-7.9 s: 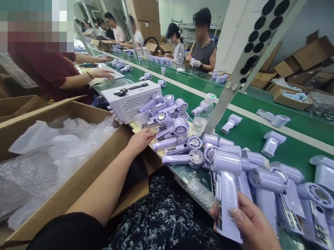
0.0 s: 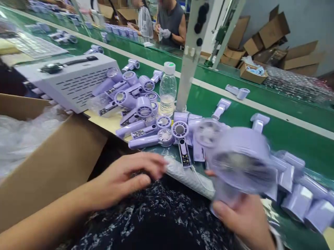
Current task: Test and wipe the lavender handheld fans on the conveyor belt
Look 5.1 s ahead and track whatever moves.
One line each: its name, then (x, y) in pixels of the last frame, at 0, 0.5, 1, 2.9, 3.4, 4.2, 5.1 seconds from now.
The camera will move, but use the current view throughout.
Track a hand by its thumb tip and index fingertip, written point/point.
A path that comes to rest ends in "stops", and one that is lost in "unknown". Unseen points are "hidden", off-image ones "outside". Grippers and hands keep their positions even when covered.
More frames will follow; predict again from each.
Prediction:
lavender handheld fan: (237, 170) (190, 151) (229, 136) (217, 143) (219, 149) (212, 146) (213, 147)
lavender handheld fan: (210, 142) (208, 142) (250, 135) hidden (243, 157) (244, 165) (248, 163)
left hand: (154, 174)/(160, 170) (180, 149)/(199, 149) (220, 114)/(232, 139) (228, 162)/(228, 144) (228, 181)/(224, 154) (222, 160)/(216, 150) (225, 160)/(218, 152)
right hand: (196, 188)/(200, 172) (204, 172)/(202, 167) (222, 178)/(216, 184) unknown

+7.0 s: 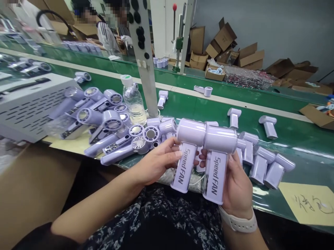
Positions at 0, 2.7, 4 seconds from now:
lavender handheld fan: (234, 117) (242, 114) (183, 132)
lavender handheld fan: (269, 126) (256, 115) (201, 128)
right hand: (226, 152)/(223, 140) (241, 120)/(245, 123) (193, 167)/(189, 177)

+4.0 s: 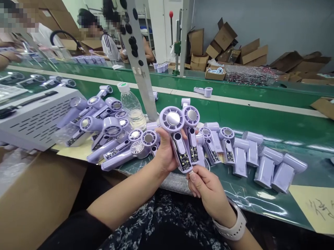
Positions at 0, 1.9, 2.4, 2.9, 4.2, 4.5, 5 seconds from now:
lavender handheld fan: (176, 135) (162, 130) (181, 138) (174, 140) (172, 145) (176, 145) (190, 151)
lavender handheld fan: (192, 131) (205, 139) (211, 148) (211, 149) (196, 155) (193, 155) (217, 156)
left hand: (156, 124)/(185, 140) (167, 141)/(176, 138) (190, 160)/(189, 149) (182, 160)/(186, 141) (184, 152)/(182, 152) (197, 155)/(188, 145) (184, 144)/(196, 153)
right hand: (189, 171)/(186, 182) (189, 155)/(195, 141) (201, 161)/(201, 150) (202, 163)/(199, 157) (193, 162)/(188, 154) (190, 165)/(192, 147) (220, 156)/(203, 163)

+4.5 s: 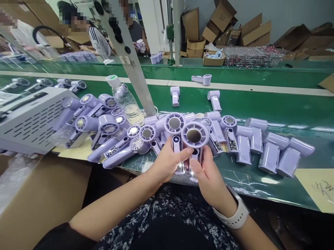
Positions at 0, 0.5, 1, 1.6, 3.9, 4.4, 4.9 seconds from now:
lavender handheld fan: (175, 138) (191, 143) (192, 144) (183, 147) (220, 146) hidden hidden
lavender handheld fan: (195, 147) (219, 146) (222, 149) (221, 159) (234, 162) hidden hidden
lavender handheld fan: (214, 99) (214, 99) (214, 99) (214, 99) (214, 99) (214, 99) (193, 79)
lavender handheld fan: (175, 95) (175, 95) (175, 95) (175, 95) (175, 95) (175, 95) (180, 81)
left hand: (198, 147)/(189, 137) (183, 136)/(197, 145) (189, 149)/(185, 141) (187, 144)/(197, 151) (217, 175)/(221, 131) unknown
right hand: (191, 157)/(193, 139) (223, 146)/(205, 154) (234, 146)/(208, 148) (224, 149)/(213, 159) (222, 169)/(238, 120) (313, 123)/(317, 126) (197, 98)/(202, 98)

